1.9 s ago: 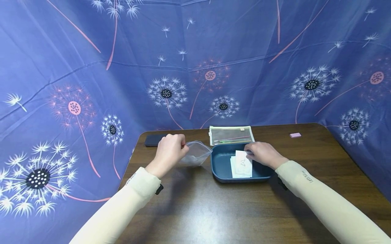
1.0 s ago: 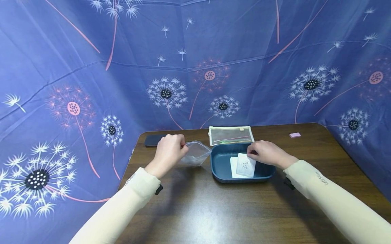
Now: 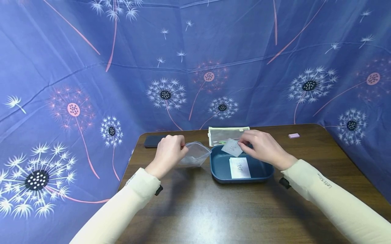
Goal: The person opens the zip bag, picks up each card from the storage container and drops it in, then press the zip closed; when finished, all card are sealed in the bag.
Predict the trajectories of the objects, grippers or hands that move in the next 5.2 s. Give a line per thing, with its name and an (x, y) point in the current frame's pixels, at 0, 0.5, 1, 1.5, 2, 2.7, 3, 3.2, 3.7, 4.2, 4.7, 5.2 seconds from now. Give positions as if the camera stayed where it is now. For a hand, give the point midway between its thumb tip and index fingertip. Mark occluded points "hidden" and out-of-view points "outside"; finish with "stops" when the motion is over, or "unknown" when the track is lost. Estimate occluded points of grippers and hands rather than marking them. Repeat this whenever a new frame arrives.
white paper card: (232, 148) (221, 139) (205, 145) (199, 152) (196, 154) (196, 157) hidden hidden hidden hidden hidden hidden
right hand: (244, 145) (236, 137) (223, 140) (214, 149) (208, 151) (204, 151) (203, 152) (204, 153) (209, 148) (222, 145) (235, 150) (242, 155)

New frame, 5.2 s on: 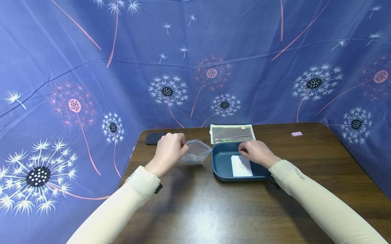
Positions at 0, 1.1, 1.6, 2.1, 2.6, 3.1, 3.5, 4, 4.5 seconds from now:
white paper card: (242, 166) (244, 165) (245, 163) (244, 162) (238, 151) (237, 141) (226, 148) (212, 153) (205, 154)
right hand: (244, 154) (251, 162) (251, 156) (250, 154) (243, 144) (234, 133) (224, 138) (216, 147) (210, 150)

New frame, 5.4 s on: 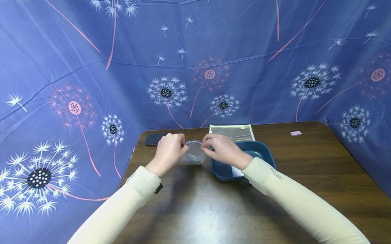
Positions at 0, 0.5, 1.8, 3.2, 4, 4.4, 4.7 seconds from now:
white paper card: (237, 171) (237, 171) (237, 171) (243, 161) (238, 157) (226, 148) (212, 142)
right hand: (205, 150) (213, 145) (245, 158) (249, 155) (247, 152) (241, 142) (232, 135)

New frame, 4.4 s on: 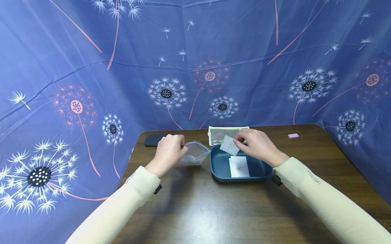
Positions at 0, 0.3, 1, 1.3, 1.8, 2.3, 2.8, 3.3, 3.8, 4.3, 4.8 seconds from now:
white paper card: (230, 146) (220, 138) (200, 144) (199, 150) (197, 153) (196, 155) hidden hidden hidden hidden hidden
right hand: (240, 143) (232, 135) (214, 140) (213, 146) (209, 151) (206, 152) (207, 151) (212, 148) (230, 148) (242, 156) (245, 165)

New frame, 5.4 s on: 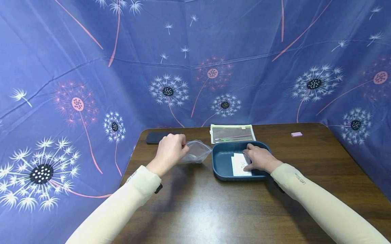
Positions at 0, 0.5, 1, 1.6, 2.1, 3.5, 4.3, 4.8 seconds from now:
white paper card: (243, 164) (243, 162) (238, 160) (227, 144) (213, 140) (197, 154) (196, 157) hidden
right hand: (248, 163) (251, 157) (246, 154) (238, 138) (227, 134) (213, 151) (205, 152) (205, 151)

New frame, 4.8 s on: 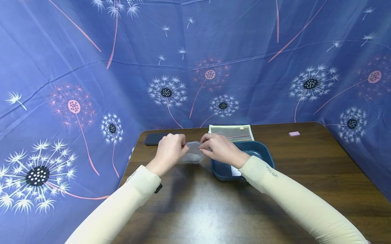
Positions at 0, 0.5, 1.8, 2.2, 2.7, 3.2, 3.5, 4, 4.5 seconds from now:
white paper card: (236, 171) (236, 171) (236, 171) (236, 171) (239, 164) (241, 162) (242, 160) (242, 157) (238, 146)
right hand: (204, 152) (208, 147) (242, 155) (244, 165) (244, 165) (246, 161) (248, 155) (248, 153) (245, 144)

